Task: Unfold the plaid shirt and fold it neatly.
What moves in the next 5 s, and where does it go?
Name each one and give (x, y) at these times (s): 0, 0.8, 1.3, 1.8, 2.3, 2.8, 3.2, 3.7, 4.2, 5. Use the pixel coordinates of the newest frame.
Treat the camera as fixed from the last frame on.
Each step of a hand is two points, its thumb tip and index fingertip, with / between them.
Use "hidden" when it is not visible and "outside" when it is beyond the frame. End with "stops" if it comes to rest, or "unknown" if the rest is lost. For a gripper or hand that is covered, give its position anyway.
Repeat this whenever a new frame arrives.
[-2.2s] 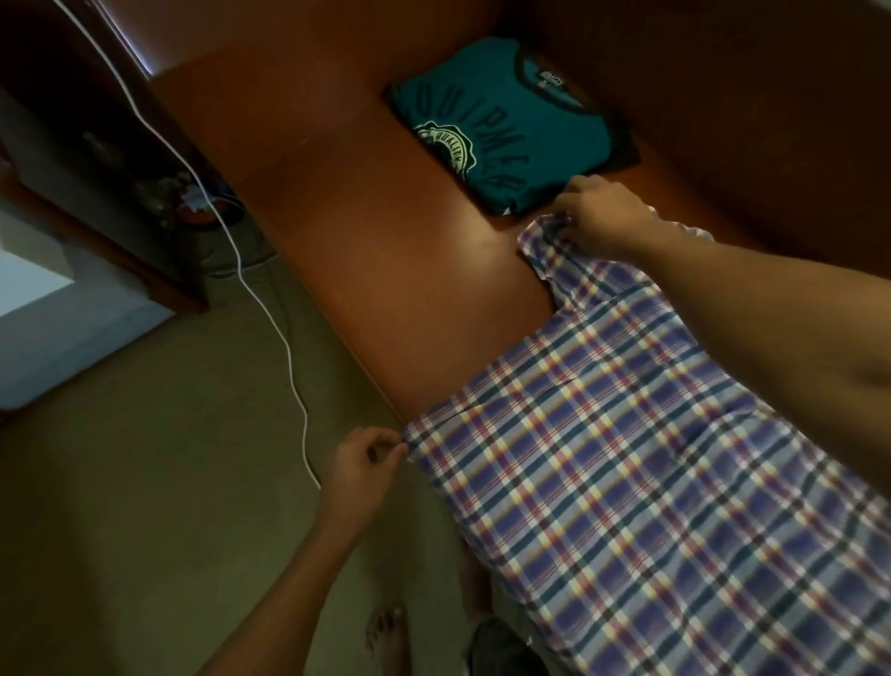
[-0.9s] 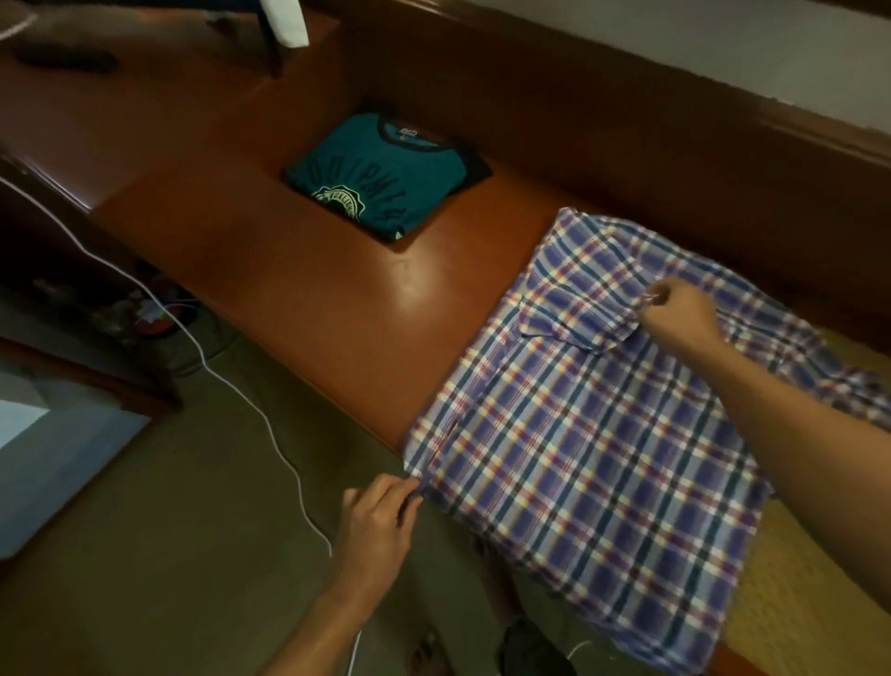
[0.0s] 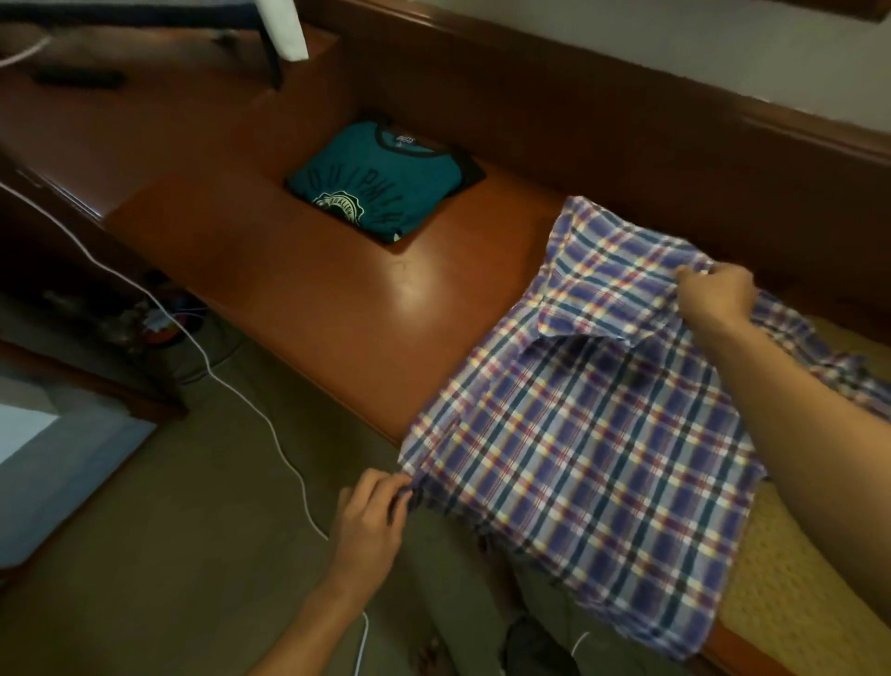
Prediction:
purple plaid short-sleeved shirt: (606, 425) (625, 410) (640, 381) (623, 371) (617, 370) (618, 357) (610, 356) (602, 368) (596, 396) (593, 407)
left hand: (405, 495)/(408, 482) (516, 288)/(513, 286) (591, 225)/(582, 226) (590, 205)/(589, 208) (578, 219)/(591, 209) (577, 198)/(579, 193) (569, 187)/(567, 188) (567, 216)/(577, 211) (480, 350)/(498, 351) (498, 357)/(525, 326)
right hand: (682, 269)/(683, 285) (671, 315)/(688, 323) (677, 321)/(697, 326) (678, 312)/(686, 324) (650, 304)/(657, 324) (633, 296)/(641, 310) (625, 309)/(642, 322) (612, 337)/(606, 343) (430, 410)/(434, 418) (472, 478)/(467, 487)

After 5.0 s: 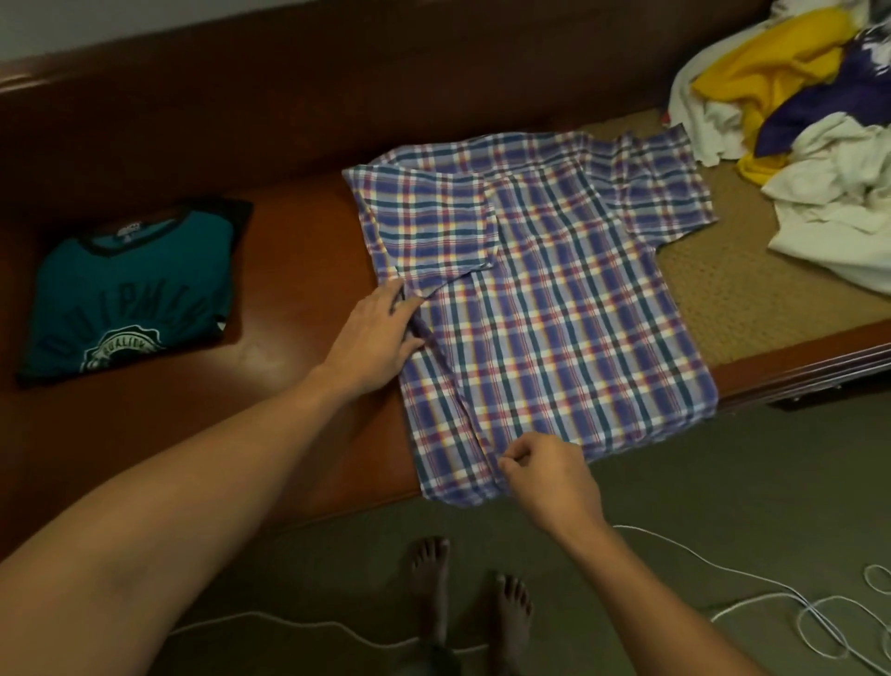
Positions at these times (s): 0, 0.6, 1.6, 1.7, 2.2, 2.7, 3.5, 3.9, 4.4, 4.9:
purple plaid short-sleeved shirt: (529, 307) (523, 300) (510, 267) (507, 266) (498, 251) (499, 265) (497, 260) (500, 259) (518, 292) (517, 308)
left hand: (421, 340)/(416, 297) (355, 240)/(344, 224) (394, 233)/(412, 195) (392, 230)/(409, 193) (377, 203)/(370, 179) (370, 167)/(348, 155) (353, 159)/(348, 153) (362, 166)/(358, 147) (418, 302)/(428, 268) (475, 419)/(478, 413)
right hand: (501, 450)/(505, 461) (505, 266)/(508, 255) (471, 170)/(454, 153) (471, 171)/(453, 154) (421, 157)/(416, 156) (467, 180)/(487, 182) (482, 194)/(499, 194) (467, 236)/(471, 237) (509, 354)/(507, 340) (602, 451)/(582, 416)

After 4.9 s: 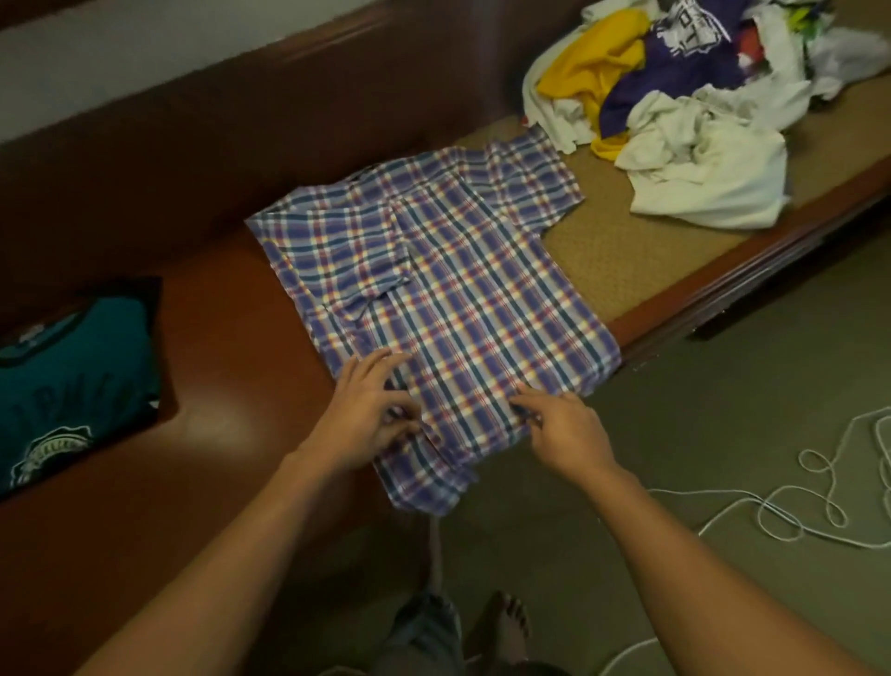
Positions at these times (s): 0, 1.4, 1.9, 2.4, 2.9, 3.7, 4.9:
purple plaid short-sleeved shirt: (432, 314) (452, 303) (476, 282) (453, 282) (422, 312) (405, 317) (409, 317)
left hand: (417, 422)/(419, 416) (527, 157)/(522, 171) (555, 149)/(546, 144) (507, 145)/(510, 144) (398, 216)/(397, 215) (337, 212)/(320, 199) (385, 186)/(379, 176)
right hand: (533, 419)/(510, 393) (586, 323)/(597, 319) (589, 317)/(597, 313) (593, 309)/(594, 307) (549, 396)/(552, 390) (547, 380)/(548, 392) (523, 343)/(519, 337)

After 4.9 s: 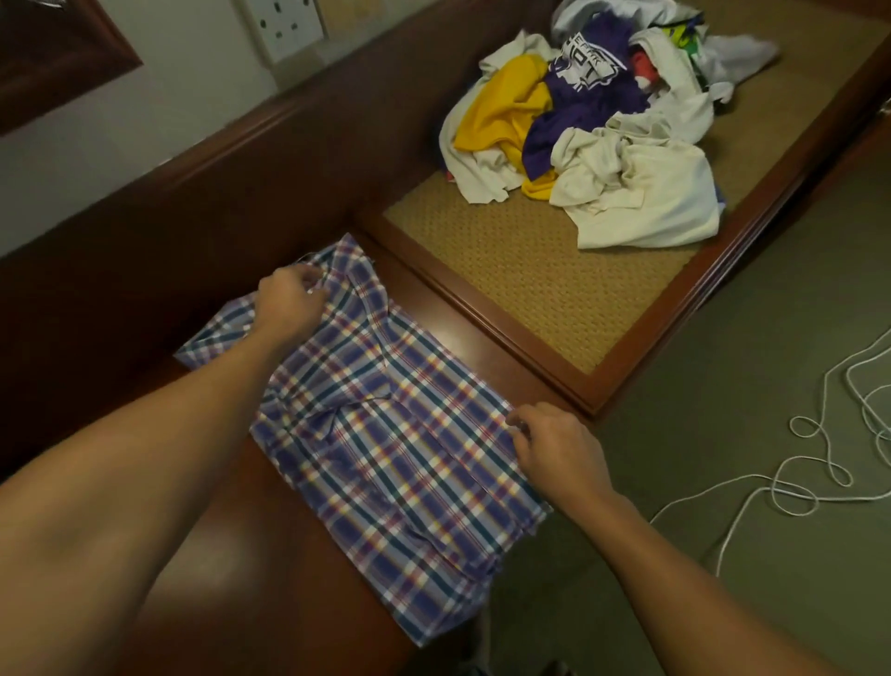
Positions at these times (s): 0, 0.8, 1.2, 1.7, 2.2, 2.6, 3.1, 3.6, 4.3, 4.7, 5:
left hand: (323, 285)/(314, 273) (334, 248)/(330, 245) (339, 253)/(322, 245) (354, 395)/(356, 356) (385, 490)/(386, 484) (371, 482)/(373, 449) (340, 466)/(345, 453) (350, 468)/(341, 449) (400, 544)/(396, 498) (459, 632)/(441, 595) (494, 634)/(460, 624)
right hand: (514, 428)/(508, 419) (490, 390)/(496, 397) (504, 381)/(507, 391) (485, 499)/(498, 485) (459, 574)/(466, 566) (500, 559)/(511, 548) (475, 562)/(478, 539) (494, 526)/(496, 525) (528, 462)/(517, 439) (579, 471)/(570, 455) (582, 491)/(584, 468)

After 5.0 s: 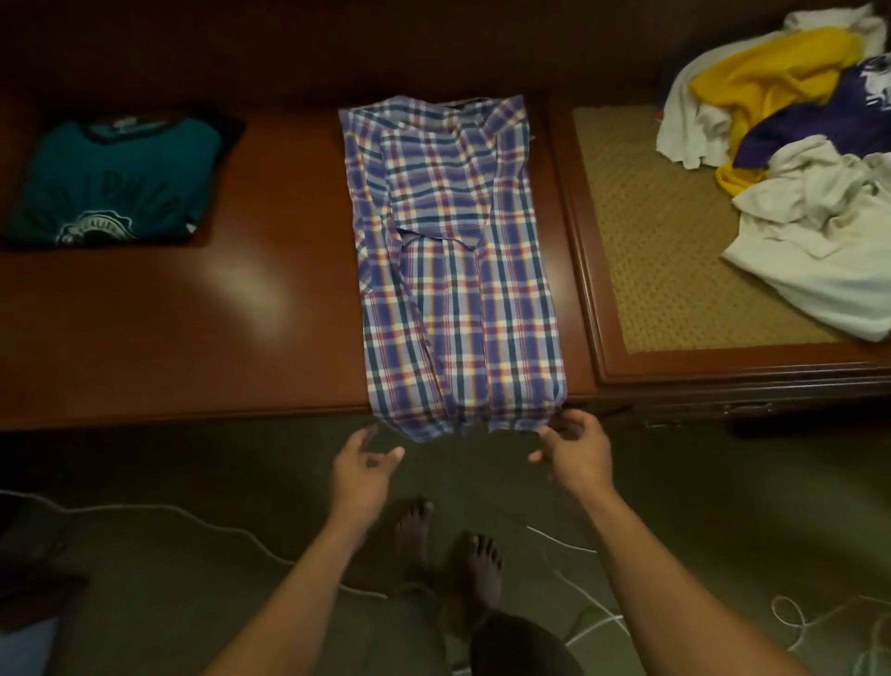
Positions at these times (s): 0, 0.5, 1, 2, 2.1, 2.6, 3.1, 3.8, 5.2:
purple plaid short-sleeved shirt: (450, 258) (452, 286) (462, 290) (448, 234) (450, 232) (449, 226) (450, 224) (450, 226) (449, 189)
left hand: (399, 451)/(382, 429) (416, 476)/(412, 474) (393, 429)/(380, 410) (369, 223)/(366, 229) (377, 221)/(369, 223) (391, 255)/(401, 244) (379, 231)/(355, 255) (382, 330)/(369, 331) (340, 279)/(352, 269)
right hand: (543, 428)/(559, 416) (530, 467)/(528, 459) (570, 407)/(581, 391) (513, 217)/(521, 226) (519, 210)/(525, 221) (508, 241)/(495, 240) (516, 239)/(532, 248) (546, 310)/(552, 304) (584, 250)/(572, 242)

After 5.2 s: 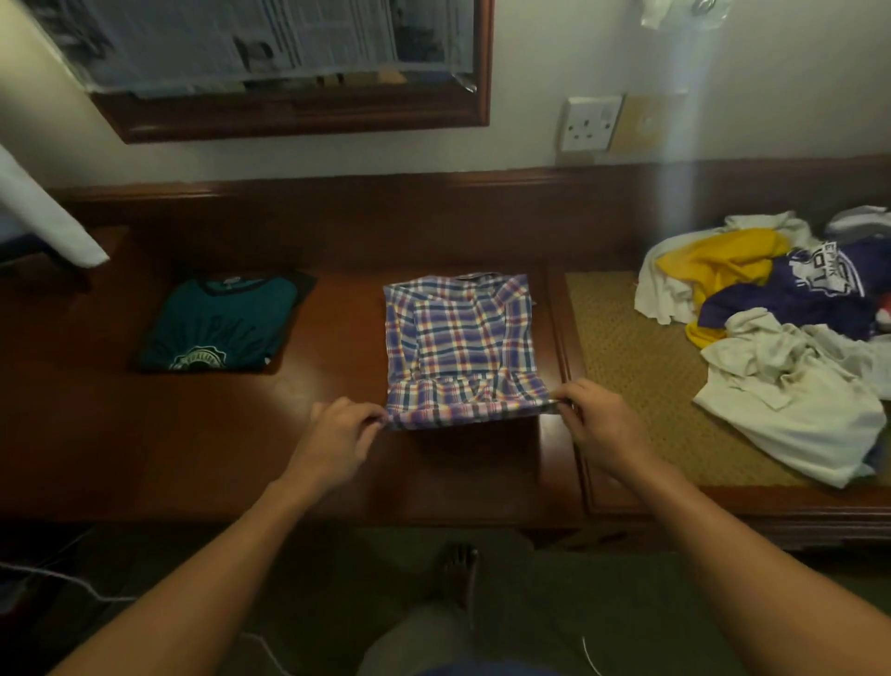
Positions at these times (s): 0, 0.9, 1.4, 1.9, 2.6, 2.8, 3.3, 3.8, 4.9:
purple plaid short-sleeved shirt: (462, 351) (460, 320) (461, 321) (464, 351) (466, 345) (456, 348) (459, 352) (460, 368) (433, 355)
left hand: (376, 422)/(386, 414) (393, 280)/(389, 283) (405, 299)/(419, 285) (394, 362)/(413, 369) (402, 363)/(427, 353) (397, 383)/(408, 363) (381, 386)/(392, 372) (359, 348)/(367, 341) (350, 330)/(345, 325)
right hand: (561, 408)/(552, 401) (517, 266)/(517, 267) (496, 282)/(494, 279) (507, 328)/(495, 323) (515, 353)/(497, 343) (497, 365)/(494, 350) (530, 387)/(525, 382) (553, 332)/(551, 326) (520, 314)/(526, 311)

